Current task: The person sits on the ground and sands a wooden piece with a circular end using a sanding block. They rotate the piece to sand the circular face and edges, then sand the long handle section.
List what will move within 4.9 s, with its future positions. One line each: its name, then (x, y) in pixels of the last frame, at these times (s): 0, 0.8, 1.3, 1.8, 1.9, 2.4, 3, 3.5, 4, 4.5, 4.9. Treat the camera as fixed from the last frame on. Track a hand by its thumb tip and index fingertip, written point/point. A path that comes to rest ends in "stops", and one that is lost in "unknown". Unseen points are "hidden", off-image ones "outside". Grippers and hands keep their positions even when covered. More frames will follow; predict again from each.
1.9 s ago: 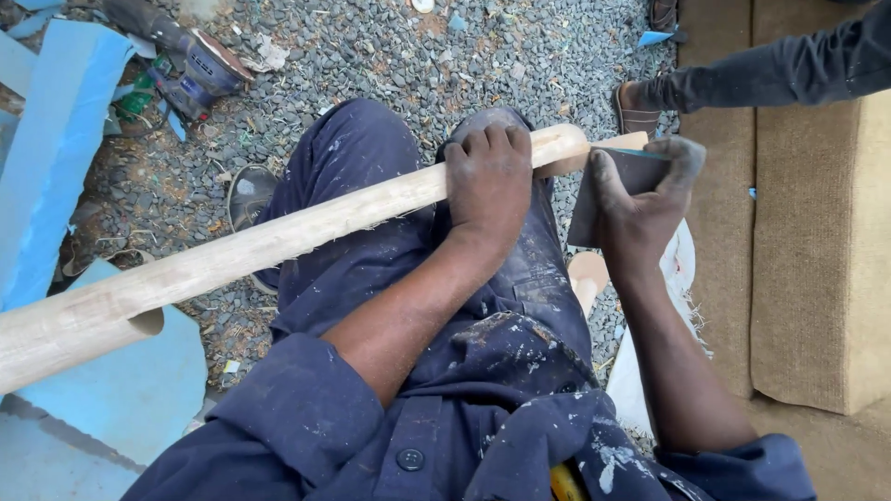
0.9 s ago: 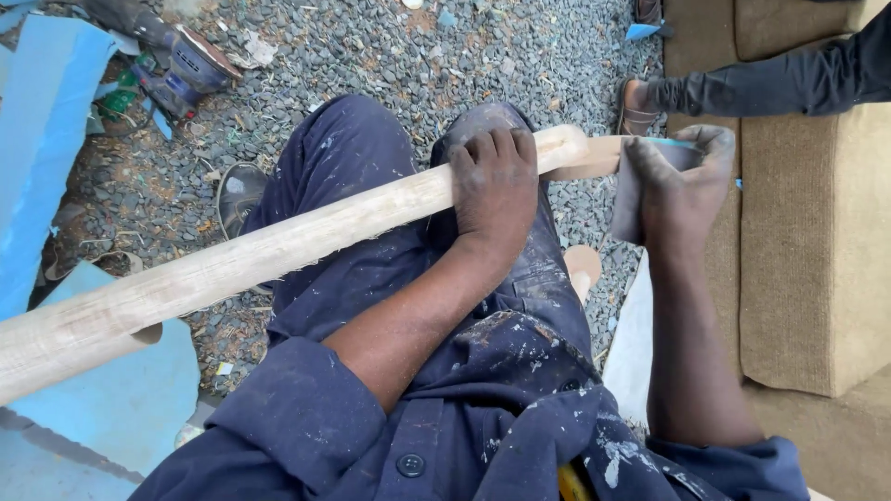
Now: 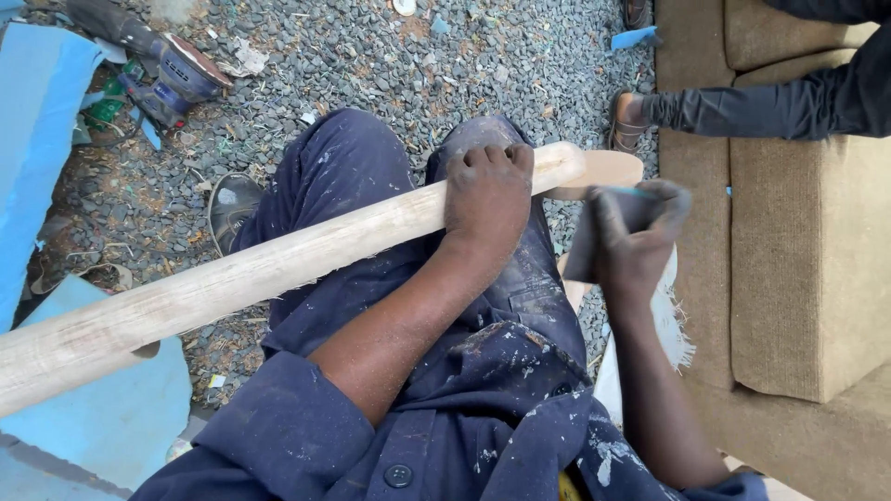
long wooden piece with rounded ends: (317, 249) (309, 246) (329, 247) (337, 244) (337, 240) (335, 237) (335, 238) (329, 241) (323, 243) (333, 242) (331, 239)
flat dark sanding block: (607, 230) (570, 224) (606, 216) (600, 221) (589, 222) (601, 219) (591, 213) (647, 221) (614, 200) (643, 168) (622, 176)
left hand: (507, 176)/(506, 148) (502, 167)/(497, 159) (502, 180)/(501, 168) (505, 185)/(502, 171) (504, 185)/(501, 171) (500, 187)/(498, 171) (500, 187)/(498, 168) (500, 194)/(502, 165) (500, 182)/(500, 166) (501, 186)/(499, 166) (503, 192)/(500, 164)
right hand: (595, 195)/(644, 189) (556, 187)/(606, 184) (584, 179)/(634, 174) (572, 188)/(623, 178) (563, 197)/(610, 176) (574, 188)/(618, 171) (562, 184)/(607, 168) (628, 186)/(681, 181) (586, 176)/(643, 154) (623, 153)/(682, 114) (643, 158)/(677, 124)

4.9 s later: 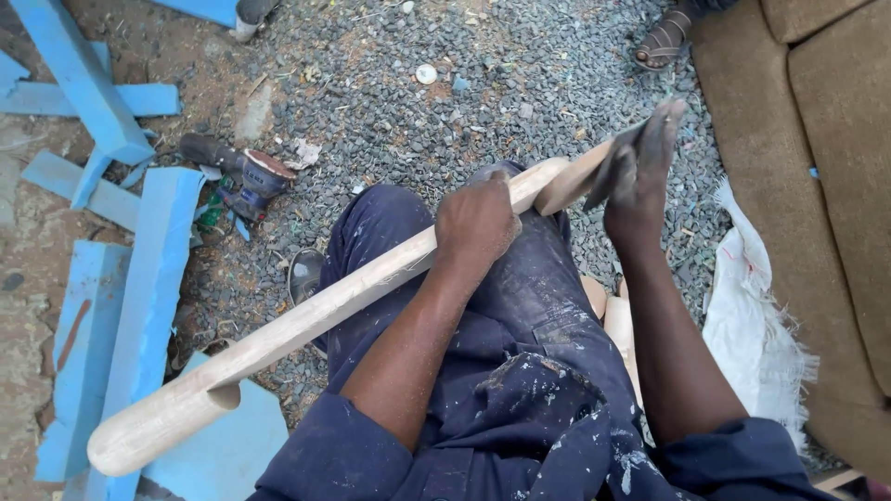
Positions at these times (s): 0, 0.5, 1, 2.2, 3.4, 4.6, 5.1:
long wooden piece with rounded ends: (363, 288) (384, 287) (386, 277) (384, 280) (371, 284) stops
flat dark sanding block: (617, 164) (619, 188) (652, 190) (653, 203) (604, 224) (598, 209) (605, 208)
left hand: (505, 210)/(498, 185) (523, 217)/(508, 184) (520, 217)/(510, 183) stops
right hand: (629, 143)/(660, 98) (578, 195)/(637, 136) (625, 219)/(643, 170) (634, 182)/(695, 151) (578, 211)/(628, 192) (572, 204)/(618, 179) (571, 201)/(625, 172)

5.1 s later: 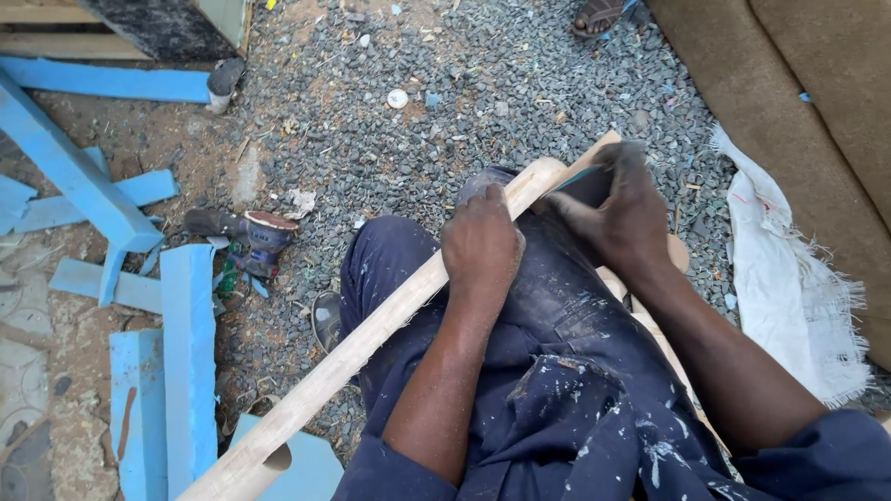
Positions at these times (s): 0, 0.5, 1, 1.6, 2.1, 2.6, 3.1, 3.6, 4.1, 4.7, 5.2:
flat dark sanding block: (585, 198) (614, 181) (628, 180) (619, 191) (600, 198) (586, 201) (596, 189) (589, 214) (623, 202) (588, 207) (572, 204)
right hand: (551, 199)/(596, 159) (575, 166)/(639, 126) (596, 161)/(657, 131) (588, 164)/(654, 138) (566, 192)/(620, 160) (548, 202)/(613, 165) (559, 185)/(603, 150) (562, 213)/(633, 172) (587, 184)/(650, 138) (561, 200)/(593, 150) (552, 209)/(571, 164)

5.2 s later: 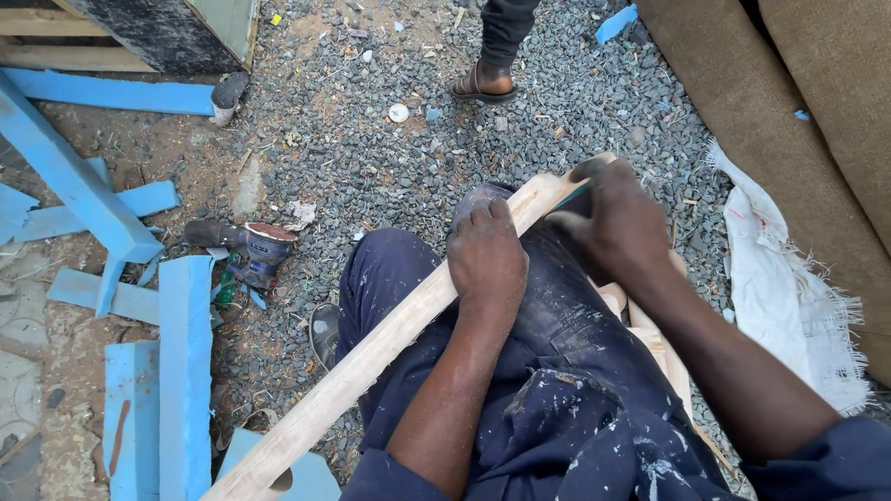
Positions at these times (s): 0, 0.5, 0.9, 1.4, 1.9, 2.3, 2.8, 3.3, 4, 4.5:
flat dark sanding block: (575, 216) (586, 202) (563, 207) (563, 207) (585, 217) (612, 203) (631, 198) (610, 224) (596, 231) (612, 206)
left hand: (501, 234)/(492, 211) (502, 230)/(494, 216) (502, 228)/(492, 212) (502, 227)/(490, 211) (500, 220)/(485, 206) (506, 215)/(481, 200) (510, 216)/(481, 201) (509, 224)/(482, 203) (515, 221)/(490, 196) (518, 218)/(491, 197)
right hand: (556, 221)/(574, 176) (571, 209)/(585, 162) (551, 220)/(557, 182) (548, 226)/(551, 189) (559, 201)/(583, 169) (568, 181)/(597, 160) (604, 161)/(632, 149) (579, 185)/(604, 176) (559, 206)/(586, 187) (577, 183)/(608, 168)

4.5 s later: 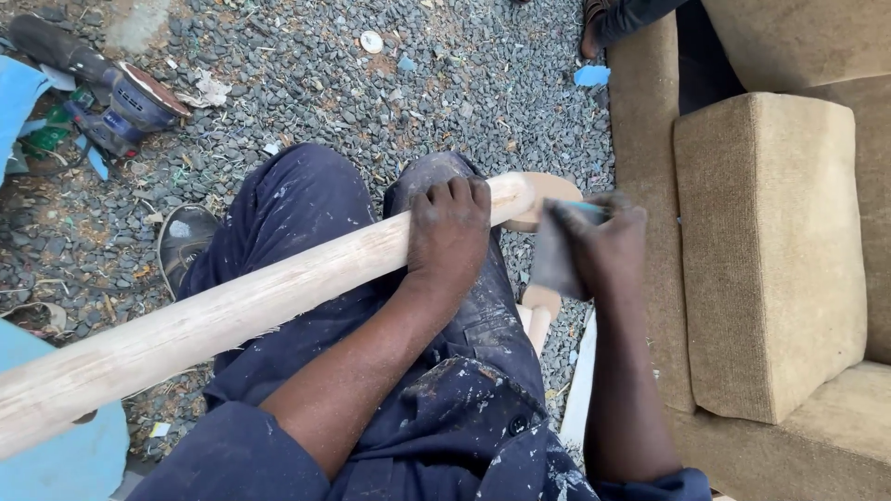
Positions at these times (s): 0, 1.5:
right hand: (548, 212)/(576, 213) (597, 141)/(597, 157)

